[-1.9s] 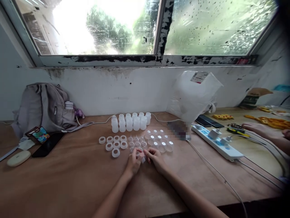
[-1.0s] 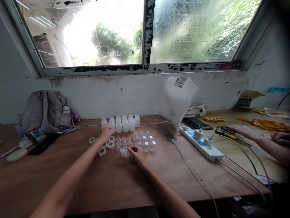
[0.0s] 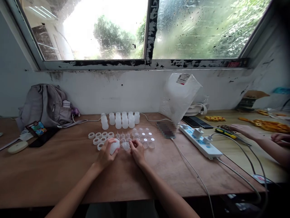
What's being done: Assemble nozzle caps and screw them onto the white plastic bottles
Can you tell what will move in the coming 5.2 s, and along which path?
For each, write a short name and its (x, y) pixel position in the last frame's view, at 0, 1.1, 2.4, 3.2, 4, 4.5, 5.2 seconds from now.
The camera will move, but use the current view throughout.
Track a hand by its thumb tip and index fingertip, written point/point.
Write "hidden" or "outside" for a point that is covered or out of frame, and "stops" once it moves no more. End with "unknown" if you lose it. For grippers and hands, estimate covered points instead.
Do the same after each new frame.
nozzle cap with white collar: (126, 146) (124, 139) (124, 139) (126, 140) (123, 139) (124, 138) (127, 141)
white plastic bottle: (114, 147) (120, 146) (117, 153) (120, 153) (119, 151) (121, 146) (124, 149)
left hand: (117, 149)/(117, 143) (125, 150)/(124, 144) (119, 149)/(128, 151) (124, 150)/(130, 150) (125, 148)/(128, 146) (128, 149)/(127, 145) (129, 154)/(127, 146)
right hand: (131, 141)/(130, 144) (123, 140)/(124, 136) (127, 141)/(124, 135) (124, 137)/(125, 137) (126, 138)/(124, 132) (123, 140)/(121, 135) (121, 142)/(123, 141)

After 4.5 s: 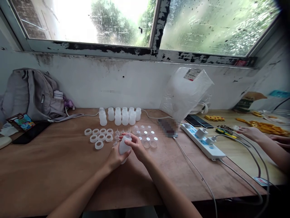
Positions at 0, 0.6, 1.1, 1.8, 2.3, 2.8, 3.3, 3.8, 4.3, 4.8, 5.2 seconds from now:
nozzle cap with white collar: (127, 139) (131, 142) (126, 136) (129, 137) (132, 139) (133, 143) (133, 143) (130, 140) (125, 141) (124, 135) hidden
white plastic bottle: (124, 148) (126, 151) (123, 148) (124, 149) (126, 148) (127, 149) (127, 150) (128, 148) (124, 148) (124, 146) (111, 118)
clear dome cover: hidden hidden (139, 142) (138, 133) (133, 136) (135, 141) (135, 141) (131, 138) (125, 139) (124, 132) hidden
left hand: (131, 151)/(129, 145) (131, 156)/(129, 146) (128, 145)/(126, 142) (129, 147)/(127, 142) (132, 151)/(129, 143) (133, 153)/(130, 146) (133, 153)/(130, 145) (131, 152)/(128, 140) (129, 153)/(121, 137) (130, 135)/(127, 131) (116, 110)/(113, 106)
right hand: (126, 141)/(123, 134) (124, 143)/(126, 142) (140, 132)/(140, 133) (141, 129)/(142, 126) (135, 133)/(134, 133) (134, 134)/(136, 141) (134, 136)/(137, 142) (134, 136)/(130, 138) (132, 137)/(127, 139) (134, 135)/(129, 138) (131, 137)/(127, 139)

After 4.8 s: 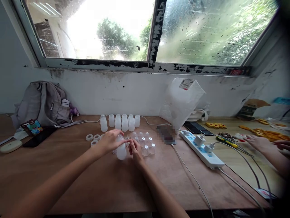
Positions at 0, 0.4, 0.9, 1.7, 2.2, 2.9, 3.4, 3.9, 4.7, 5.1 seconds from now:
nozzle cap with white collar: (121, 140) hidden hidden (111, 117) stops
white plastic bottle: (121, 151) (111, 124) stops
clear dome cover: (121, 137) hidden hidden (111, 116) stops
white collar ring: (108, 143) (108, 143) (108, 143) (109, 143) (115, 139) (123, 144) (125, 144) (126, 143) (123, 144) (124, 144)
clear silicone nozzle: hidden (123, 149) (123, 149) (123, 149) (122, 148) (124, 143) stops
left hand: (126, 140)/(124, 136) (116, 117)/(113, 113) (115, 119)/(113, 116) (112, 140)/(110, 138) (120, 137)/(118, 137) (124, 145)/(124, 138) (126, 147)/(125, 140) (125, 146)/(125, 140) (121, 147)/(122, 142) (122, 147)/(123, 142)
right hand: (131, 140)/(126, 143) (128, 142)/(125, 145) (126, 143)/(123, 146) (129, 147)/(127, 146) (124, 149)/(124, 147) (123, 146)/(125, 140) (127, 143)/(127, 139) (126, 142)/(128, 140) (126, 147)/(123, 140) (126, 147)/(124, 142)

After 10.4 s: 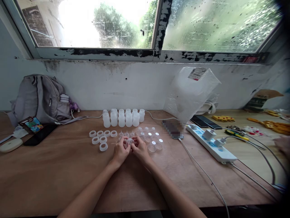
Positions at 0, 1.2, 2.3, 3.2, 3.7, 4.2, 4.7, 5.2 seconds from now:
left hand: (129, 145)/(129, 140) (128, 142)/(130, 142) (129, 143)/(130, 142) (129, 143)/(129, 141) (129, 141)/(129, 139) (135, 147)/(133, 140) (136, 144)/(133, 142) (136, 147)/(133, 142)
right hand: (132, 144)/(131, 140) (131, 141)/(132, 142) (131, 141)/(131, 142) (133, 142)/(130, 140) (134, 137)/(132, 134) (134, 137)/(134, 141) stops

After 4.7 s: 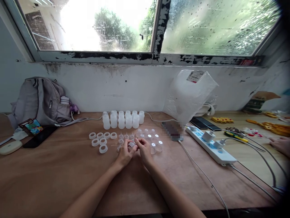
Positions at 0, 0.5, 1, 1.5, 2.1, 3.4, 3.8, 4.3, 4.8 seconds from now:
white collar ring: (131, 146) (131, 147) (130, 145) (133, 142) (139, 137) (137, 145) (137, 145) (135, 143) (137, 147)
clear silicone nozzle: (134, 144) (132, 145) (133, 142) (135, 139) (142, 135) (139, 141) (139, 141) (138, 139) (140, 145)
white plastic bottle: (121, 122) (121, 122) (122, 122) (125, 123) (132, 148) (130, 157) (129, 156) (126, 156) (128, 159)
left hand: (136, 146)/(133, 144) (136, 148)/(133, 144) (124, 121)/(123, 117) (123, 120)/(123, 120) (135, 152)/(131, 138) (135, 157)/(132, 147) (134, 157)/(132, 147) (130, 150)/(133, 147) (132, 154)/(134, 151)
right hand: (136, 139)/(136, 144) (135, 140)/(135, 144) (135, 140)/(133, 143) (138, 138)/(135, 139) (146, 134)/(143, 131) (140, 135)/(143, 142) (140, 136)/(143, 142) (140, 136)/(137, 138) (138, 139)/(144, 143)

